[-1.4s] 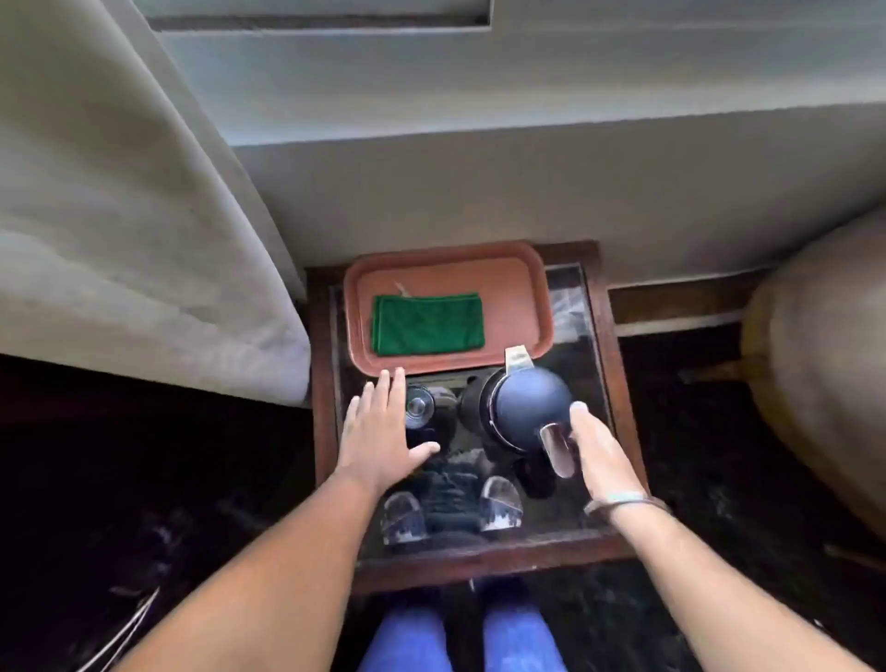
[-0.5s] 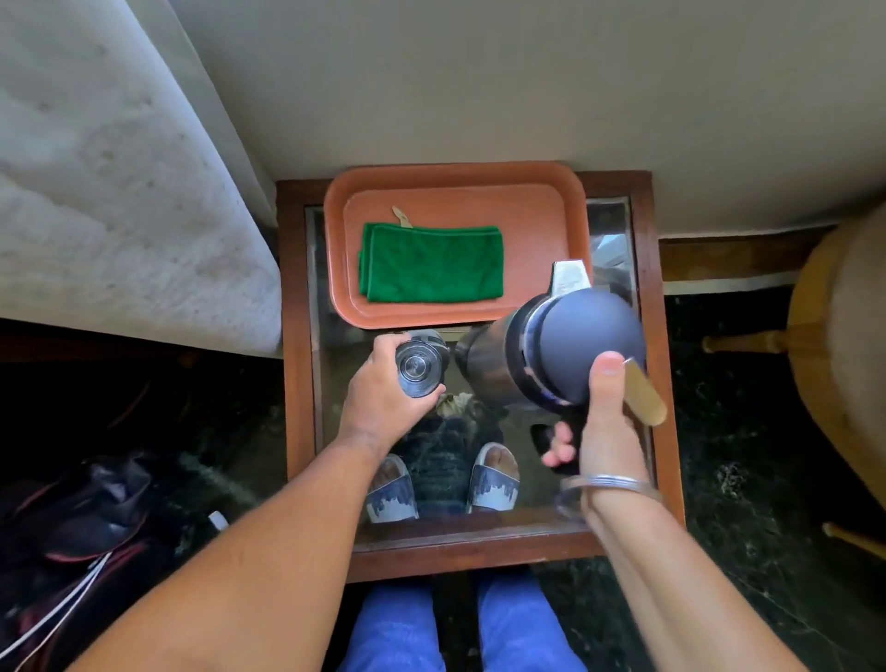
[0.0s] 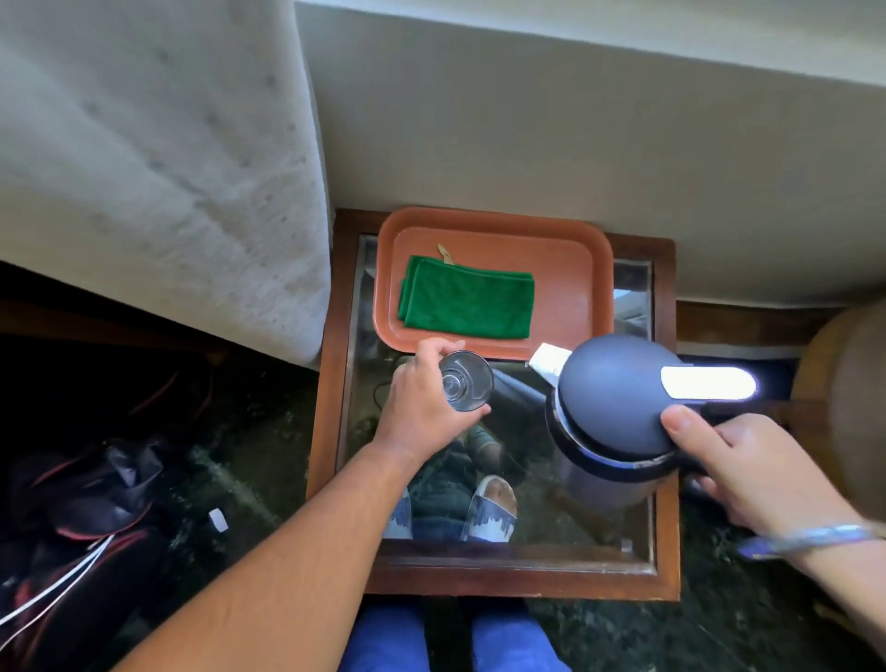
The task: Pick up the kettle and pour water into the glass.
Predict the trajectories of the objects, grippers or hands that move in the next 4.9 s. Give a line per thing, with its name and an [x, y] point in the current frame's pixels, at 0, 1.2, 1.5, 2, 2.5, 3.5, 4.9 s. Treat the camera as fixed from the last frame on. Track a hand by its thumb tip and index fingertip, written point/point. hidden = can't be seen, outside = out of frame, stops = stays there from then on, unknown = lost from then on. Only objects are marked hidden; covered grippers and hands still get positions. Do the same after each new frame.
steel kettle with black lid: [616, 420] [822, 541] [846, 561] [835, 571] [814, 530] outside hidden
clear drinking glass: [464, 381] [490, 412] [496, 410] [491, 409] [486, 381] [535, 405] [557, 396]
left hand: [493, 412]/[457, 346] [542, 473]/[498, 342] [549, 469]/[503, 341] [566, 465]/[512, 339] [543, 428]/[498, 312] [584, 460]/[529, 337] [600, 456]/[543, 321]

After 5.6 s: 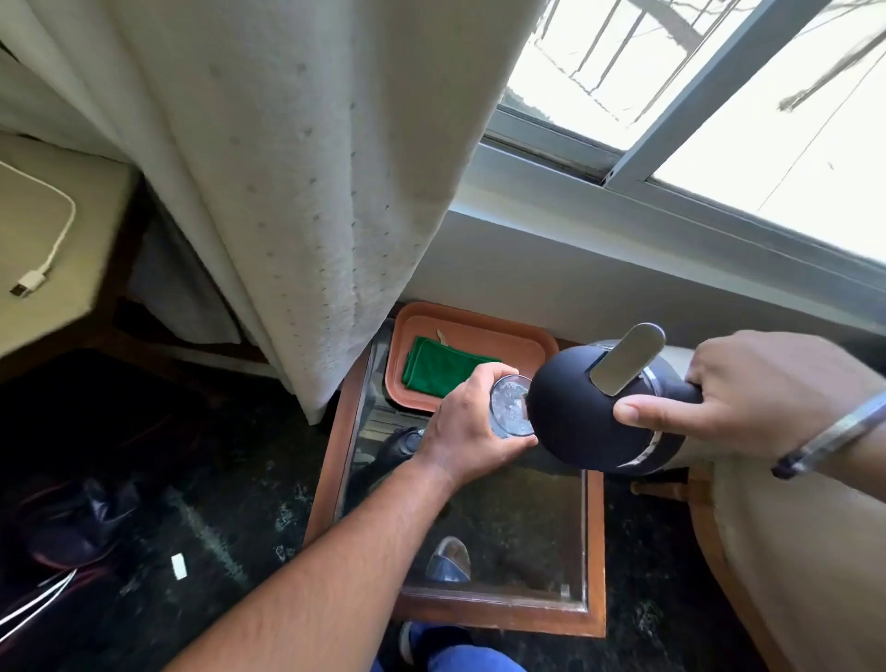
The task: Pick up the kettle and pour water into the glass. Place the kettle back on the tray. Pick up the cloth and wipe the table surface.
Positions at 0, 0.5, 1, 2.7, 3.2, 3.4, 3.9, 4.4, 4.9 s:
steel kettle with black lid: [623, 407] [573, 440] hidden [587, 508] stops
clear drinking glass: [511, 407] [490, 407] hidden [409, 476] stops
green cloth: [447, 369] [447, 369] [447, 369] [447, 369] [453, 372] [469, 367] [478, 453] [450, 454] [453, 477]
left hand: [538, 433]/[512, 371] [510, 437]/[489, 377] unknown
right hand: [627, 418]/[742, 414] [611, 414]/[645, 485] unknown

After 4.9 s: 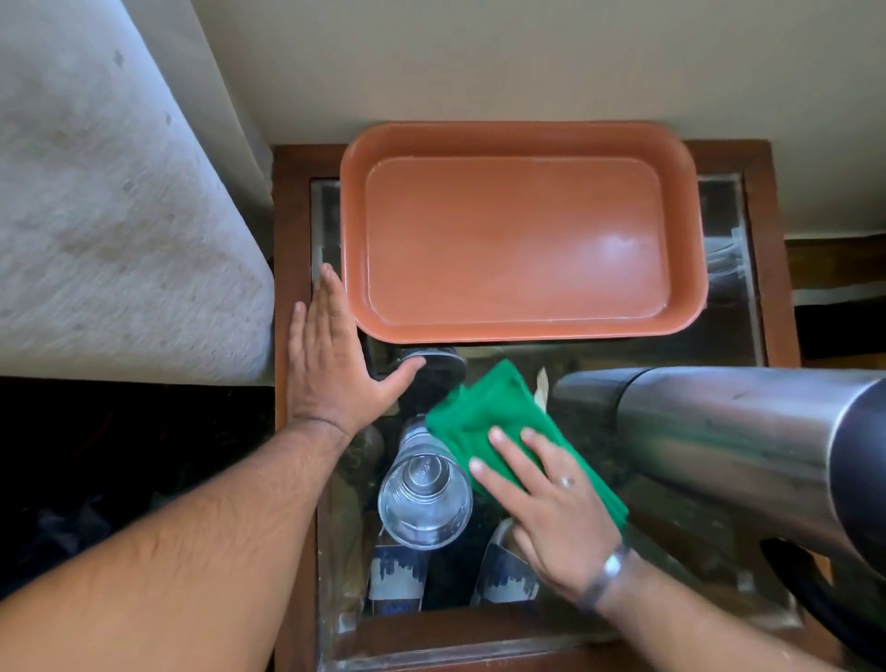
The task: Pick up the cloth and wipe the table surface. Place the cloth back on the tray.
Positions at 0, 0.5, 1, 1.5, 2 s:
green cloth: [519, 443] [532, 438] [529, 445] [525, 475] [497, 282]
left hand: [418, 360]/[327, 267] [419, 358]/[326, 269] [415, 363]/[326, 271] [508, 476]/[546, 409] [478, 291]/[471, 252]
right hand: [528, 535]/[486, 458] [549, 531]/[499, 471] [553, 538]/[501, 461] [536, 484]/[555, 452] [556, 288]/[568, 264]

